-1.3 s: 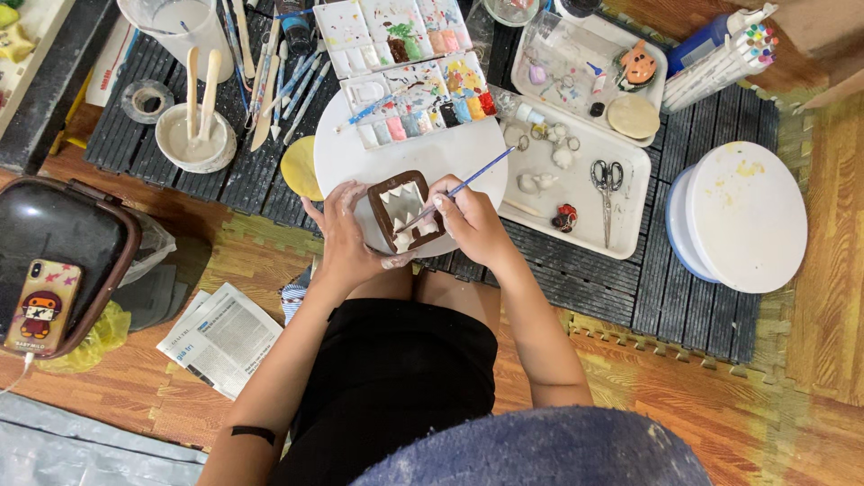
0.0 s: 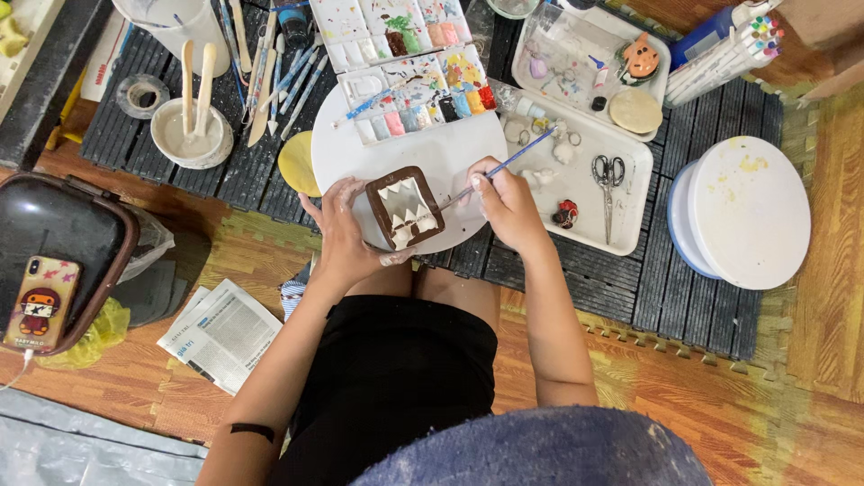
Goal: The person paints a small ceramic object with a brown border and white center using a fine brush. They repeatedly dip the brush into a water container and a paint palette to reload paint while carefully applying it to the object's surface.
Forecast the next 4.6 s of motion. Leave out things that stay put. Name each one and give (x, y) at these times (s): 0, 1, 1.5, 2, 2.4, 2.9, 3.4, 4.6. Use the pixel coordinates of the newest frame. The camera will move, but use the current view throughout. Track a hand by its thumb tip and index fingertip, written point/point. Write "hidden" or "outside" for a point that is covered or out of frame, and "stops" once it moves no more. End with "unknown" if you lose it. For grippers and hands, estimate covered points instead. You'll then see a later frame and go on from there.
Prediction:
fine blue-handled paintbrush: (494, 170) (469, 40) (438, 33) (490, 66) (506, 238) (472, 255) (469, 255) (499, 237)
right hand: (476, 176)/(472, 184) (456, 39)/(461, 31) (424, 41)/(426, 35) (466, 66)/(467, 59) (495, 232)/(497, 232) (468, 251)/(468, 245) (466, 251)/(462, 244) (489, 230)/(480, 229)

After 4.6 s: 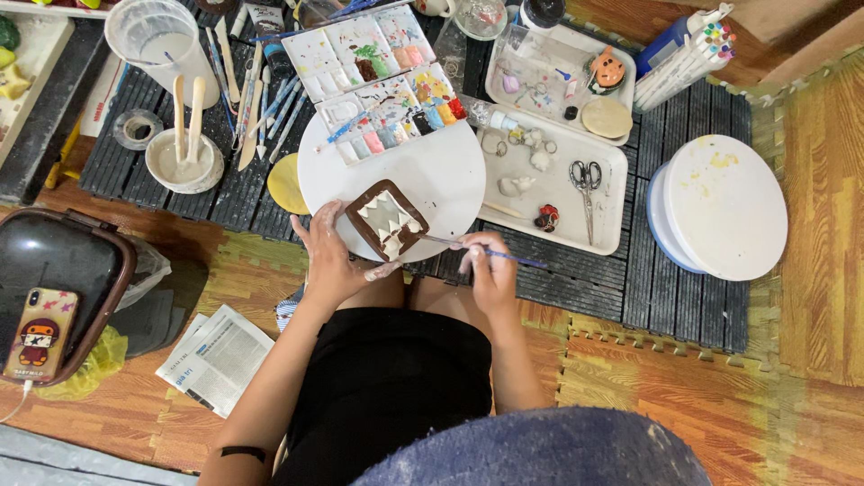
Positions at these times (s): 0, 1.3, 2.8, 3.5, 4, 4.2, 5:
fine blue-handled paintbrush: (485, 251) (470, 272) (445, 297) (438, 303) (435, 301) (446, 300) (457, 296)
right hand: (475, 245)/(466, 245) (468, 264)/(462, 258) (436, 286)/(435, 280) (425, 292)/(423, 288) (428, 289)/(426, 286) (433, 290)/(432, 288) (447, 287)/(441, 285)

